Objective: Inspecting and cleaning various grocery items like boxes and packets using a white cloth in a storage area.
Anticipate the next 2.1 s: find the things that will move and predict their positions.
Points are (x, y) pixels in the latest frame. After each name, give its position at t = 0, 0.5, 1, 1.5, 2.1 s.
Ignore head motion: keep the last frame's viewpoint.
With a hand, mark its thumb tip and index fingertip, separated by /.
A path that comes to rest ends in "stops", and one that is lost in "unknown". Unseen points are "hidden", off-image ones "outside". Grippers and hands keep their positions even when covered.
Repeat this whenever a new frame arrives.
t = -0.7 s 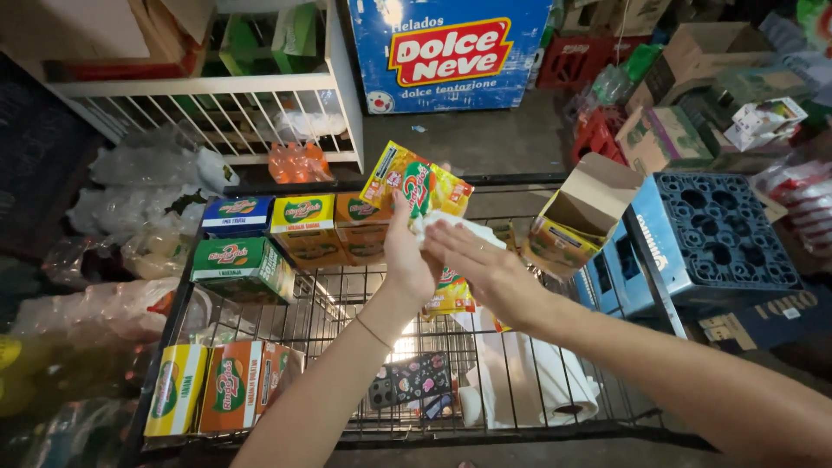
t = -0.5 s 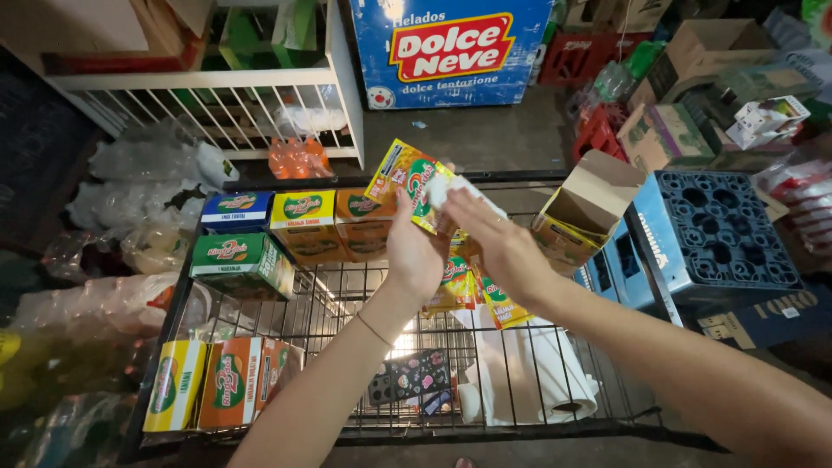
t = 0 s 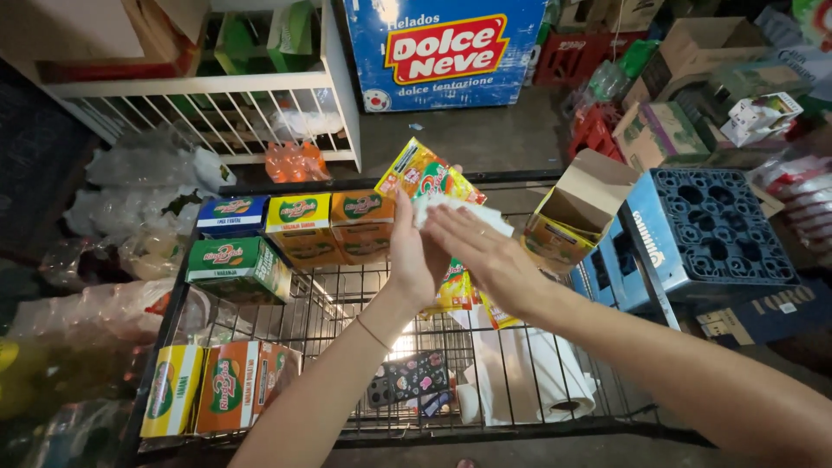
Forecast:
yellow drink-mix packet: (428, 186) (440, 201) (466, 228) (462, 225) (471, 226)
white cleaning cloth: (462, 214) (463, 178) (472, 186) (496, 178) (475, 181)
left hand: (401, 199)/(452, 190) (432, 187)/(431, 187) (418, 191)/(477, 183) (448, 207)/(441, 202) (470, 199)/(469, 204)
right hand: (466, 245)/(424, 228) (485, 209)/(458, 184) (487, 221)/(443, 192) (517, 189)/(494, 155) (483, 201)/(488, 199)

